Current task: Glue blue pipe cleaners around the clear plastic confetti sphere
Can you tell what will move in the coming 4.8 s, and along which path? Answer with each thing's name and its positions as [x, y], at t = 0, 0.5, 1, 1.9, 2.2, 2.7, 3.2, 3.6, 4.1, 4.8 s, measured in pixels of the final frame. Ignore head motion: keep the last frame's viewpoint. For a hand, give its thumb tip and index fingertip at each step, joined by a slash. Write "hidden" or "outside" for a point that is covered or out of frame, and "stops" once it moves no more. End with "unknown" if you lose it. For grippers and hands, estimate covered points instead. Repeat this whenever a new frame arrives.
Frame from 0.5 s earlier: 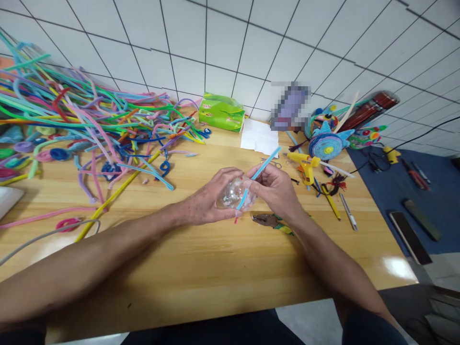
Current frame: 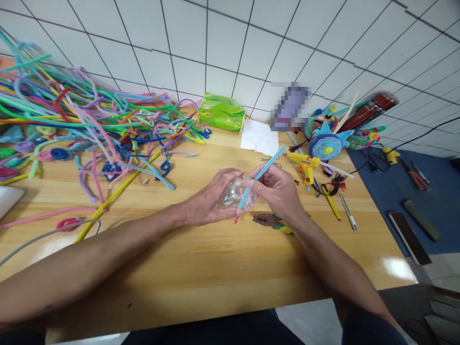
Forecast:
light blue pipe cleaner: [257, 176] [257, 175] [256, 176] [253, 178] [253, 178] [252, 179] [250, 182] [250, 184] [248, 186] [247, 191]

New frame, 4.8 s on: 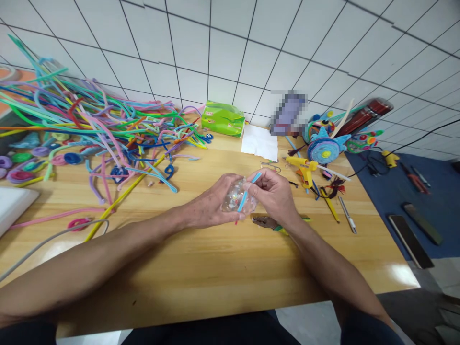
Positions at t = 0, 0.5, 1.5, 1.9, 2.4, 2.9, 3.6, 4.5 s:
clear plastic confetti sphere: [238, 197] [239, 196] [235, 197] [237, 196] [236, 192] [235, 193] [234, 190] [235, 182]
light blue pipe cleaner: [247, 193] [246, 194] [245, 188] [241, 190] [241, 190] [241, 190] [244, 199] [267, 206]
left hand: [244, 219]/[247, 180] [244, 213]/[246, 178] [245, 213]/[245, 180] [241, 212]/[242, 180] [242, 210]/[243, 175] [243, 213]/[242, 175] [241, 217]/[242, 173] [236, 179]/[240, 171]
right hand: [243, 186]/[249, 185] [242, 187]/[248, 187] [240, 192]/[246, 175] [235, 199]/[239, 174] [237, 196]/[242, 173] [238, 193]/[242, 184] [242, 196]/[243, 199] [284, 185]/[258, 178]

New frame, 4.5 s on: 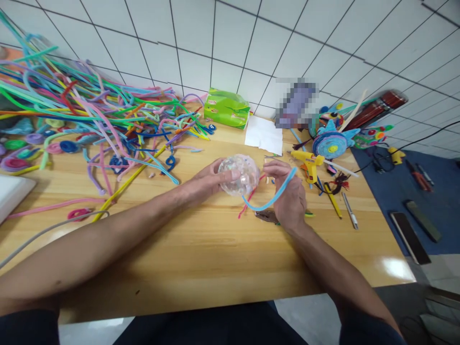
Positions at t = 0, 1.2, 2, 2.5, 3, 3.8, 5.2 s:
clear plastic confetti sphere: [239, 175] [233, 164] [237, 177] stops
light blue pipe cleaner: [273, 200] [318, 222] [279, 167] [276, 159] [271, 161] [281, 166] [280, 162]
left hand: [241, 172]/[244, 164] [219, 140]/[241, 154] [243, 181]/[240, 163] [239, 175]/[239, 155] [238, 176]/[239, 156] [236, 189]/[238, 155] [236, 193]/[241, 158]
right hand: [292, 179]/[264, 171] [251, 189]/[243, 189] [254, 175]/[257, 172] [256, 164]/[261, 162] [249, 174]/[253, 170] [251, 178]/[253, 177] [250, 180]/[254, 177]

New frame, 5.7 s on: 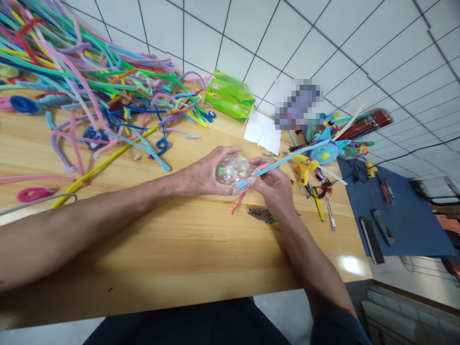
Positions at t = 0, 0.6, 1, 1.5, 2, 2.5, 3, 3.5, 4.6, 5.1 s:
clear plastic confetti sphere: [234, 172] [235, 174] [236, 177] [236, 178] stops
light blue pipe cleaner: [284, 160] [285, 159] [284, 162] [284, 160] [283, 160] [280, 162] [280, 161] [278, 164] [276, 167] [272, 169]
left hand: [240, 192]/[242, 153] [245, 197]/[244, 156] [238, 197]/[243, 158] [238, 202]/[245, 158] [240, 198]/[245, 161] [240, 203]/[247, 164] [245, 199]/[248, 164] [245, 204]/[249, 161] [244, 199]/[246, 164] [243, 201]/[247, 166]

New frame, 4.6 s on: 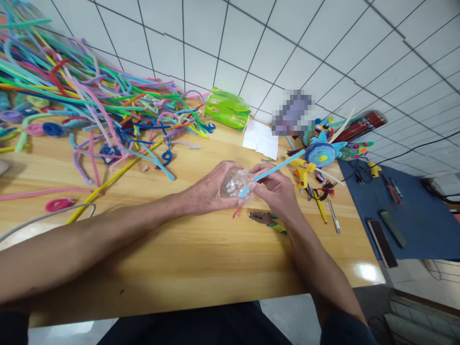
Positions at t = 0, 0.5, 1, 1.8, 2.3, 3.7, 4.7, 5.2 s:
light blue pipe cleaner: [271, 172] [268, 173] [262, 176] [258, 179] [255, 179] [248, 185] [243, 188] [242, 190]
left hand: [244, 203]/[244, 170] [242, 204]/[245, 172] [240, 209]/[245, 171] [241, 207]/[245, 166] [243, 205]/[245, 168] [239, 208]/[244, 171] [240, 208]/[246, 171] [240, 206]/[250, 178]
right hand: [249, 184]/[250, 182] [248, 185]/[250, 183] [249, 185]/[250, 183] [249, 185]/[250, 184] [249, 184]/[253, 185] [246, 190]/[251, 182] [244, 192]/[246, 172] [243, 190]/[246, 176]

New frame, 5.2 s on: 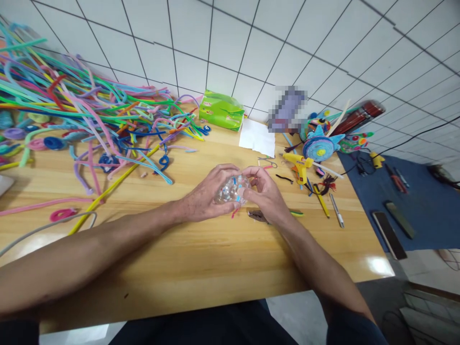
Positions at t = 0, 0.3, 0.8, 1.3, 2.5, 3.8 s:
left hand: [238, 206]/[245, 177] [235, 203]/[246, 175] [236, 198]/[243, 174] [229, 214]/[243, 170] [238, 201]/[241, 177] [231, 195]/[238, 176]
right hand: [240, 190]/[242, 175] [239, 187]/[241, 173] [239, 183]/[240, 171] [239, 180]/[241, 171] [237, 184]/[238, 174] [294, 180]/[291, 192]

